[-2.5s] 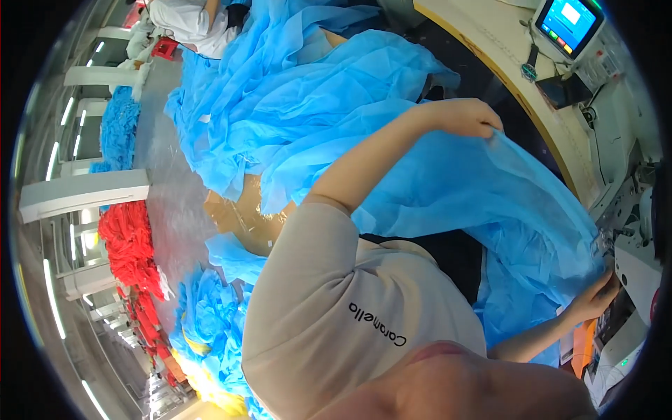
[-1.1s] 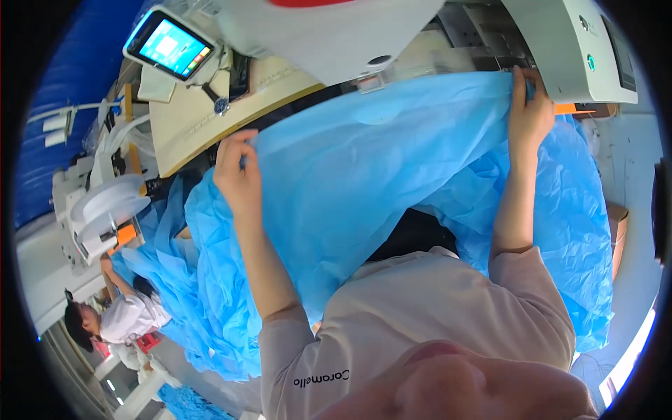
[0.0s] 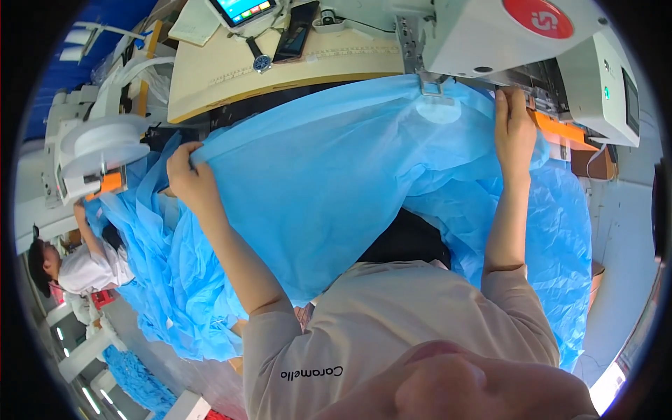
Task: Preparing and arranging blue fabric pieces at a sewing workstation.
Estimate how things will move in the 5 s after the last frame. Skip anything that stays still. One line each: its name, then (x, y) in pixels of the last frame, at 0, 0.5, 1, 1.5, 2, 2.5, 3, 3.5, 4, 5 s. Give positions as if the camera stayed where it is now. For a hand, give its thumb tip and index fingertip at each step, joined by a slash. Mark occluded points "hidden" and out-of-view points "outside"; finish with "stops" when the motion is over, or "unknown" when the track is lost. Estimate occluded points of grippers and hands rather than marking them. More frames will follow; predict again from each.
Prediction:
blue fabric gown: (326, 173) (351, 165) (380, 168) (392, 175) (399, 150) (424, 177) (387, 198) (399, 151) (534, 229) (534, 229)
blue fabric gown: (205, 268) (205, 268) (205, 268) (205, 268) (192, 241) (184, 229) (192, 227) (200, 241) (190, 296) (234, 256)
left hand: (198, 157)/(201, 141) (233, 136)/(238, 109) (311, 113)/(319, 106) (325, 132)/(320, 120) (209, 214)/(206, 214) (182, 218)/(174, 217) (167, 218)/(156, 214) (206, 297)/(200, 294) (186, 359)/(183, 358) (318, 236)/(312, 214)
right hand: (500, 93)/(502, 94) (508, 111)/(504, 106) (550, 135)/(558, 140) (500, 107)/(517, 92) (529, 91)/(536, 94) (549, 196)/(561, 167) (481, 230)/(493, 201) (387, 177)/(379, 169) (223, 216)/(220, 212) (353, 217)/(318, 167)

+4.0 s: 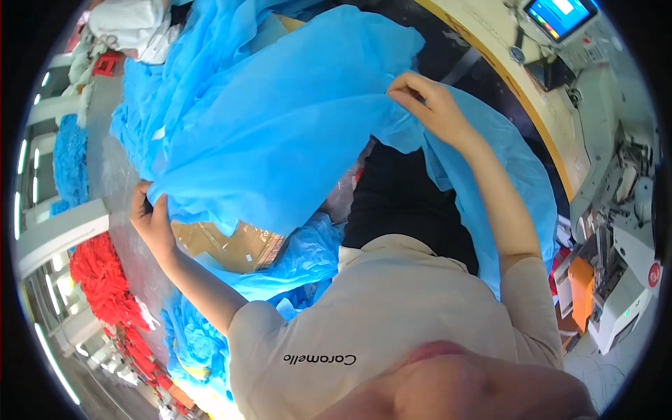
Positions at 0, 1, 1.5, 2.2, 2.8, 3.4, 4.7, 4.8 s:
blue fabric gown: (289, 131) (593, 237) (617, 276) (628, 274) (527, 202) (619, 254) (537, 219) (532, 218)
left hand: (162, 189)/(158, 185) (503, 227)/(514, 209) (542, 246)/(549, 244) (559, 170)/(567, 176) (510, 181)/(506, 182) (451, 63)/(458, 56) (502, 147)/(488, 143) (499, 142)/(486, 138)
right hand: (391, 99)/(390, 92) (538, 244)/(551, 193) (566, 227)/(585, 221) (592, 231)/(604, 230) (481, 252)/(487, 239) (588, 238)/(593, 238) (605, 256)/(607, 252) (604, 254)/(607, 251)

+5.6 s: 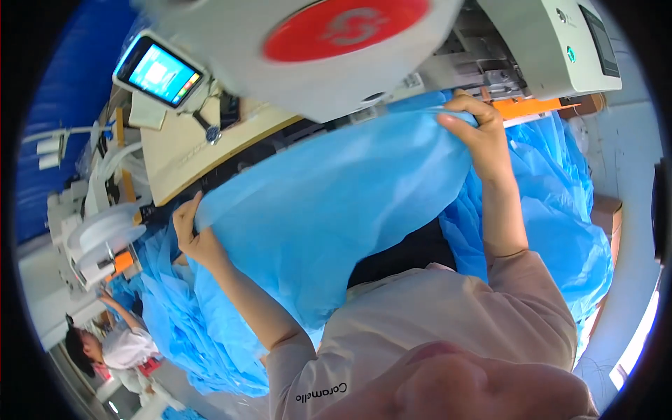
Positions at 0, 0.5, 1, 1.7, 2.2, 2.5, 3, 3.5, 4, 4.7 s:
blue fabric gown: (331, 205) (375, 185) (347, 211) (312, 227) (336, 205) (387, 187) (350, 204) (336, 215) (335, 218) (411, 205)
blue fabric gown: hidden hidden hidden hidden hidden hidden hidden (222, 260) (222, 260) (218, 278)
left hand: (205, 210)/(200, 195) (257, 173)/(256, 175) (269, 200)/(269, 200) (194, 245)/(189, 234) (198, 204)/(197, 187) (257, 173)/(265, 164) (273, 162)/(274, 156) (213, 265)/(196, 261) (220, 269)/(201, 267) (239, 274)/(232, 274)
right hand: (441, 119)/(441, 101) (500, 103)/(511, 98) (469, 94)/(479, 80) (411, 99)/(412, 89) (451, 122)/(447, 118) (502, 105)/(509, 103) (501, 83)/(512, 80) (452, 85)/(457, 82) (455, 95)/(463, 66) (496, 214)/(473, 197)

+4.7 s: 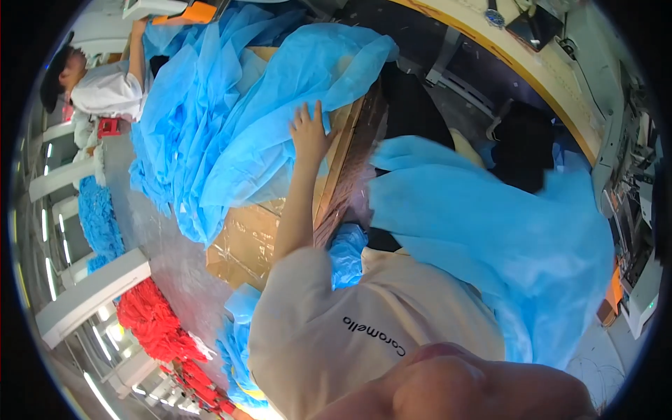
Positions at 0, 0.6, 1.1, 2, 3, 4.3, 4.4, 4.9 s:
blue fabric gown: (504, 231) (603, 316) stops
blue fabric gown: (299, 100) (368, 185) (267, 128) (295, 125) (443, 214) (548, 193) (547, 193) (536, 183)
left hand: (326, 119)/(320, 111) (398, 262)/(404, 246) (237, 141)/(238, 144) (329, 183)/(312, 163) (376, 231)/(383, 222) (550, 108)/(566, 108) (552, 107)/(570, 106) (550, 109)/(562, 104)
right hand: (542, 301)/(546, 276) (468, 201)/(439, 145) (365, 72)/(364, 66) (390, 86)/(372, 78) (535, 260)/(479, 267) (611, 205)/(615, 200) (606, 209)/(612, 205) (570, 215)/(583, 201)

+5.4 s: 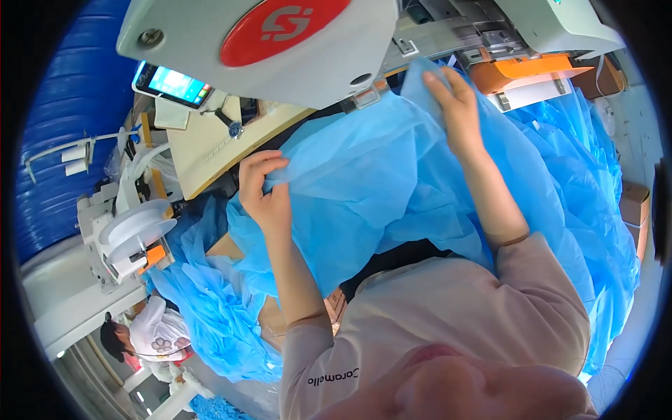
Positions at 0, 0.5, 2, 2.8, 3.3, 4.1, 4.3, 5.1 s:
blue fabric gown: (352, 184) (343, 182) (360, 191) (363, 181) (350, 181) (375, 186) (394, 182) (366, 189)
left hand: (280, 171)/(280, 162) (271, 157)/(271, 145) (223, 199)/(216, 183) (267, 185)/(263, 186) (296, 224)/(287, 215) (245, 211)/(245, 199) (261, 184)/(262, 165) (279, 194)/(274, 185)
right hand: (419, 80)/(416, 82) (410, 65)/(409, 71) (477, 112)/(480, 99) (515, 57)/(520, 44) (438, 34)/(438, 21) (478, 104)/(474, 88) (524, 95)/(527, 89) (438, 56)/(447, 35)

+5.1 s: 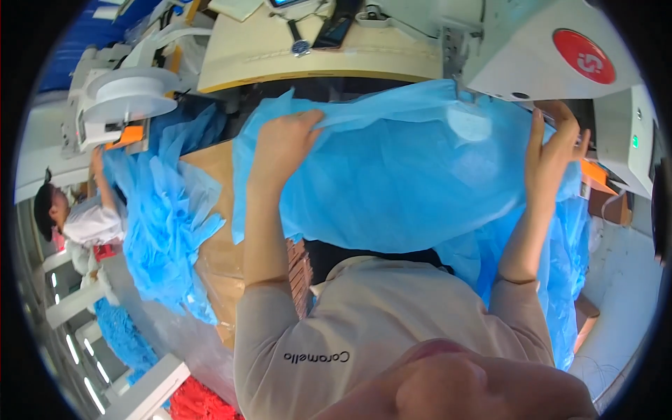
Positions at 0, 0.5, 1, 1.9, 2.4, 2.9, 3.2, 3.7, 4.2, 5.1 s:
blue fabric gown: (399, 173) (389, 170) (396, 166) (403, 164) (351, 132) (385, 116) (450, 162) (391, 196) stops
bunch of blue fabric gowns: (259, 365) (259, 365) (259, 365) (259, 365) (291, 338) (251, 327) (239, 271) (214, 266) (153, 292) (226, 211)
left hand: (321, 130)/(321, 118) (273, 146)/(282, 124) (286, 102)/(299, 79) (373, 70)/(378, 54) (304, 322)/(282, 317) (166, 320)/(162, 313) (137, 247)/(131, 244) (273, 244)/(256, 238) (246, 202)/(244, 204) (250, 242)/(243, 239)
right hand: (536, 111)/(551, 103) (530, 130)/(537, 125) (512, 125)/(526, 124) (567, 111)/(580, 114) (532, 74)/(539, 77) (540, 59)/(552, 47) (597, 172)/(608, 162) (494, 208)/(499, 191) (416, 236)/(407, 207) (401, 79)/(391, 72)

